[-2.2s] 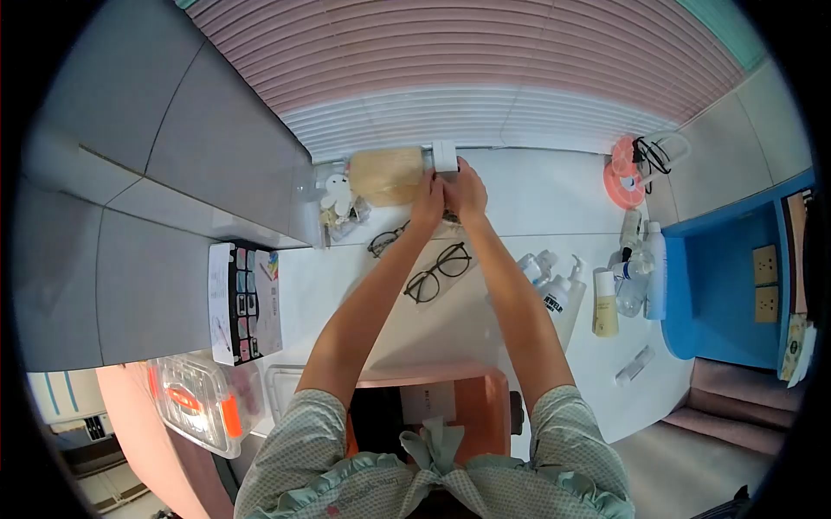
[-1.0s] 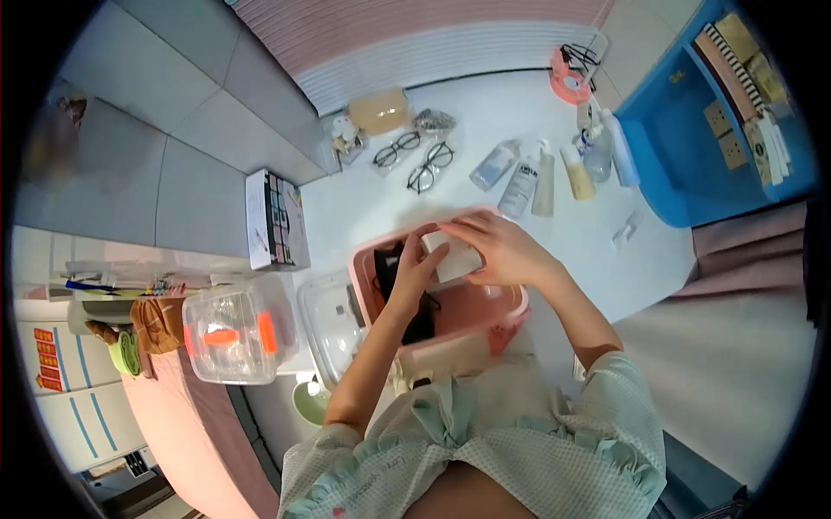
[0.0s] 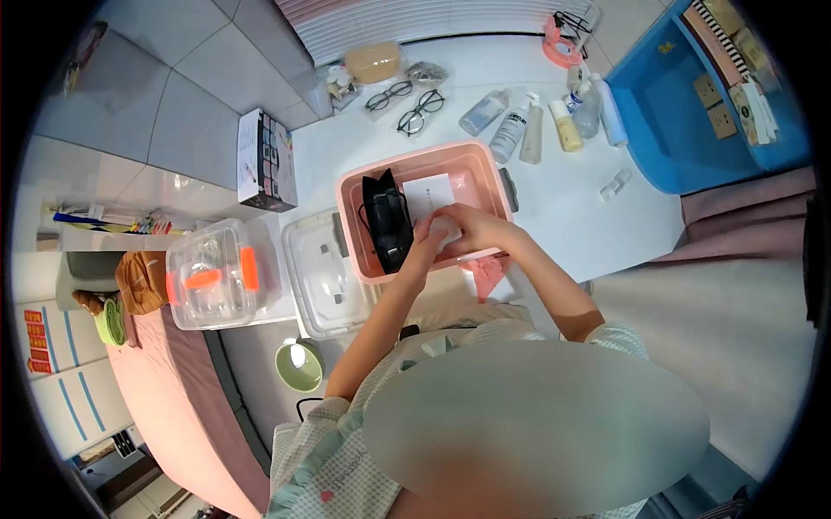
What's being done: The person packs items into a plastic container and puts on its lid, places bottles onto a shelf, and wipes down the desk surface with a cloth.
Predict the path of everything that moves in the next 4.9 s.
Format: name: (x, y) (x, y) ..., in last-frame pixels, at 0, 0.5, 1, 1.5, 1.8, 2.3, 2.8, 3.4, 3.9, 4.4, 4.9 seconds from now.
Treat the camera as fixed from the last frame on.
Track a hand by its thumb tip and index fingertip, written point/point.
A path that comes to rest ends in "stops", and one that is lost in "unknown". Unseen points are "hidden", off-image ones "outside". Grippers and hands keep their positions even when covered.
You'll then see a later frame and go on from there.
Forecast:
large round black glasses: (421, 112) (421, 112) (421, 112) (421, 112) (422, 112) (419, 119) (438, 117) (455, 179) (444, 187) stops
left hand: (439, 231)/(431, 212) (436, 226)/(431, 212) (436, 223)/(437, 210) (390, 119)/(399, 113) (398, 124)/(388, 122) (402, 128)/(393, 124) (400, 128)/(398, 104) (429, 201)/(419, 170) (422, 193)/(414, 170) (388, 128)/(381, 114) (379, 115)/(373, 111)
right hand: (449, 254)/(437, 219) (454, 248)/(441, 221) (451, 246)/(440, 227) (440, 130)/(429, 122) (432, 106)/(434, 92) (435, 103)/(440, 91) (471, 110)/(474, 94) (488, 179)/(492, 152) (474, 177)/(471, 165) (418, 112)/(416, 102) (403, 104)/(403, 92)

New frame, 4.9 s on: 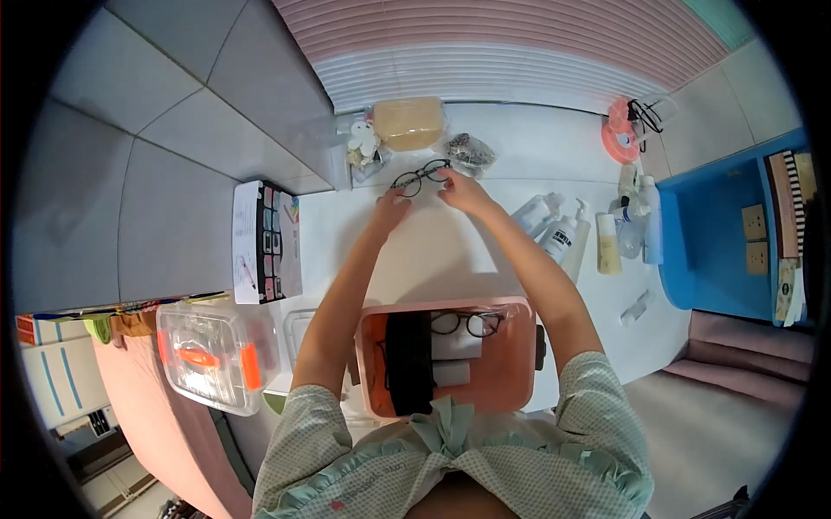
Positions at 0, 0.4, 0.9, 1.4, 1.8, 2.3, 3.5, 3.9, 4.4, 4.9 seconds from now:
small dark-framed glasses: (422, 178) (422, 181) (437, 237) (467, 341) (448, 335) (489, 342) stops
left hand: (407, 201)/(400, 189) (401, 195)/(399, 190) (399, 224)/(400, 210) (435, 356)/(429, 328) (455, 372)/(449, 349) (491, 355)/(484, 327) (489, 331)/(495, 309) (451, 244)/(457, 228) (396, 172)/(372, 161) (372, 163)/(359, 151)
right hand: (439, 195)/(439, 175) (448, 201)/(443, 187) (454, 253)/(463, 212) (481, 351)/(475, 324) (463, 336)/(458, 314) (490, 368)/(516, 333) (502, 333)/(499, 313) (491, 257)/(487, 241) (427, 179)/(424, 164) (375, 168)/(374, 149)

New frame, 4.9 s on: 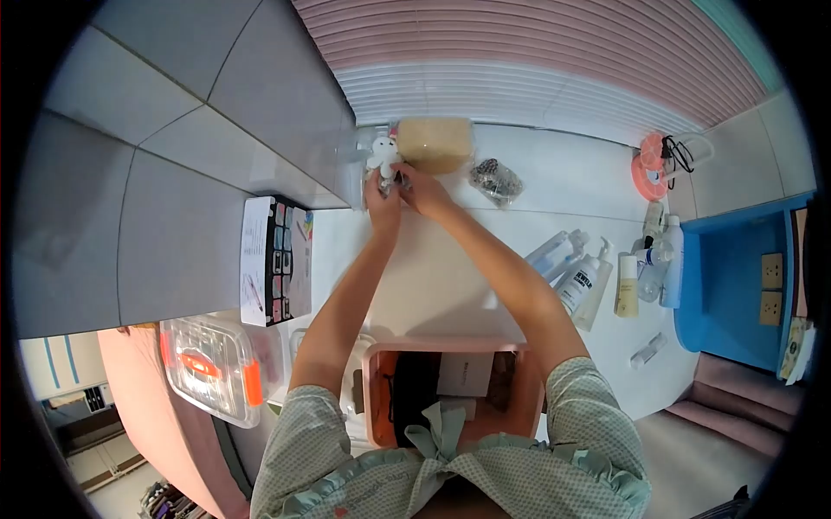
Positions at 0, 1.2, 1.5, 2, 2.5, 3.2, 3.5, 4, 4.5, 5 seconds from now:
cream flower-shaped hair clip: (383, 157) (419, 333) (418, 394) (411, 421) (403, 428) stops
clear bag with cream accessory: (402, 230) (402, 230) (402, 230) (402, 230) (402, 230) (402, 230) (404, 231) (387, 252) (425, 365) (500, 399)
left hand: (393, 183)/(380, 169) (403, 336)/(404, 320) (408, 398)/(406, 386) (401, 423)/(406, 415) (384, 424)/(394, 418) (385, 302)/(384, 283) (391, 247)/(395, 239) (370, 274)/(383, 269) (403, 400)/(406, 395) (473, 444)/(476, 420)
right hand: (396, 191)/(395, 169) (435, 349)/(433, 330) (428, 419)/(427, 409) (420, 435)/(426, 426) (410, 435)/(415, 429) (405, 282)/(410, 262) (403, 238)/(404, 231) (409, 264)/(408, 244) (445, 387)/(439, 360) (512, 415)/(509, 401)

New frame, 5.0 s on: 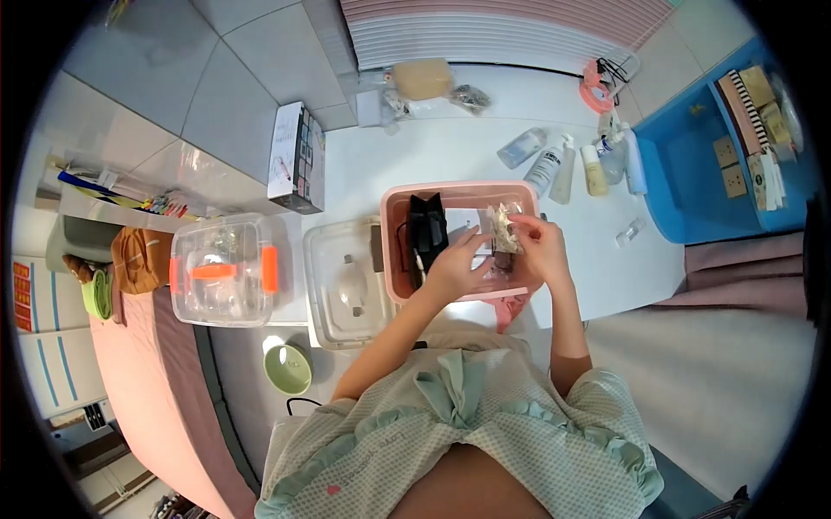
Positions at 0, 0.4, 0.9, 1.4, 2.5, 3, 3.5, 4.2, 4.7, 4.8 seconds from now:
clear bag with silver accessory: (393, 104) (393, 104) (393, 104) (393, 104) (413, 121) (470, 172) (508, 243) (498, 253) stops
flat white card packet: (369, 108) (369, 108) (369, 108) (369, 108) (373, 121) (371, 135) stops
left hand: (491, 262)/(487, 235) (509, 252)/(507, 230) (508, 228)/(507, 206) (416, 148)/(414, 134) (401, 117)/(405, 119) (452, 198)/(459, 189) (507, 273)/(504, 252) (505, 245)/(510, 241) (471, 153)/(478, 150) (470, 140)/(473, 136)
right hand: (518, 233)/(512, 219) (510, 231)/(502, 222) (524, 209)/(511, 197) (446, 153)/(439, 143) (421, 110)/(418, 115) (489, 165)/(483, 151) (529, 243)/(523, 232) (510, 242)/(505, 229) (507, 155)/(502, 146) (501, 142)/(497, 132)

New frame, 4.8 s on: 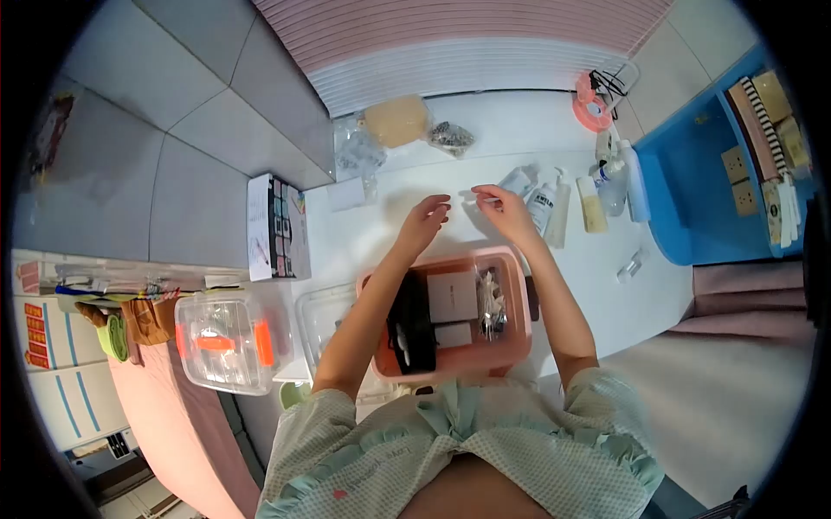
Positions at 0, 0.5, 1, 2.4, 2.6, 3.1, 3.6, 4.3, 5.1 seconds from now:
clear bag with dark patterned accessory: (451, 138) (448, 135) (447, 145) (494, 327) (492, 328) (486, 326) (480, 324) (477, 321) (486, 327)
left hand: (443, 208)/(449, 198) (449, 156)/(436, 154) (447, 146)/(435, 146) (485, 346)/(491, 316) (480, 344)/(486, 316) (470, 340)/(477, 315) (466, 346)/(469, 329) (462, 336)/(465, 320) (479, 326)/(478, 308)
right hand: (479, 204)/(476, 190) (460, 141)/(465, 128) (448, 145)/(457, 145) (503, 343)/(507, 320) (500, 342)/(504, 328) (503, 331)/(504, 324) (497, 329)/(496, 325) (485, 330)/(488, 320) (499, 319)/(499, 311)

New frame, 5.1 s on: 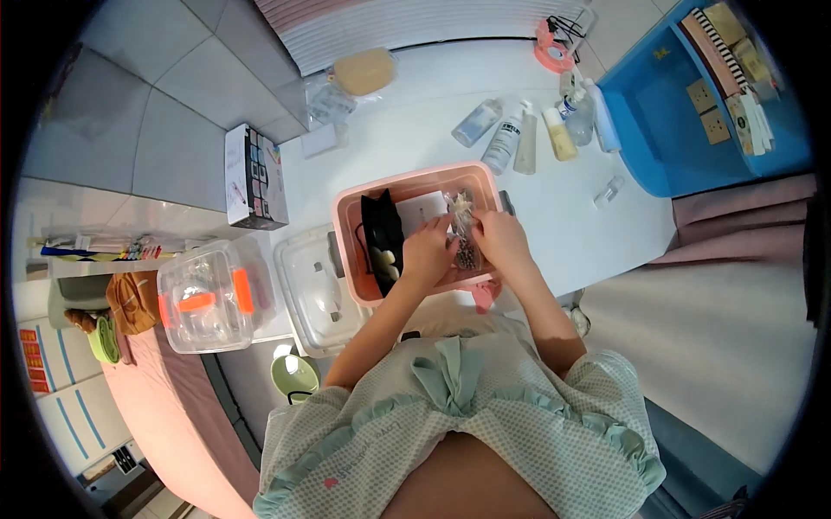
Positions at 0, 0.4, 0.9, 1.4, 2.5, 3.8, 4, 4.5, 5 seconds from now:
flat white card packet: (321, 140) (321, 140) (321, 140) (322, 141) (362, 236) hidden hidden hidden hidden
left hand: (456, 238)/(452, 219) (380, 188)/(373, 171) (315, 167)/(311, 159) (309, 150)/(308, 149) (350, 253)/(346, 234) (326, 161)/(324, 150) (328, 142)/(328, 134) (332, 118)/(331, 117) (323, 143)/(322, 136)
right hand: (475, 227)/(475, 220) (408, 212)/(405, 204) (342, 152)/(340, 147) (337, 136)/(336, 139) (372, 229)/(369, 226) (347, 143)/(344, 133) (344, 139)/(335, 125) (347, 134)/(335, 122) (365, 129)/(366, 123)

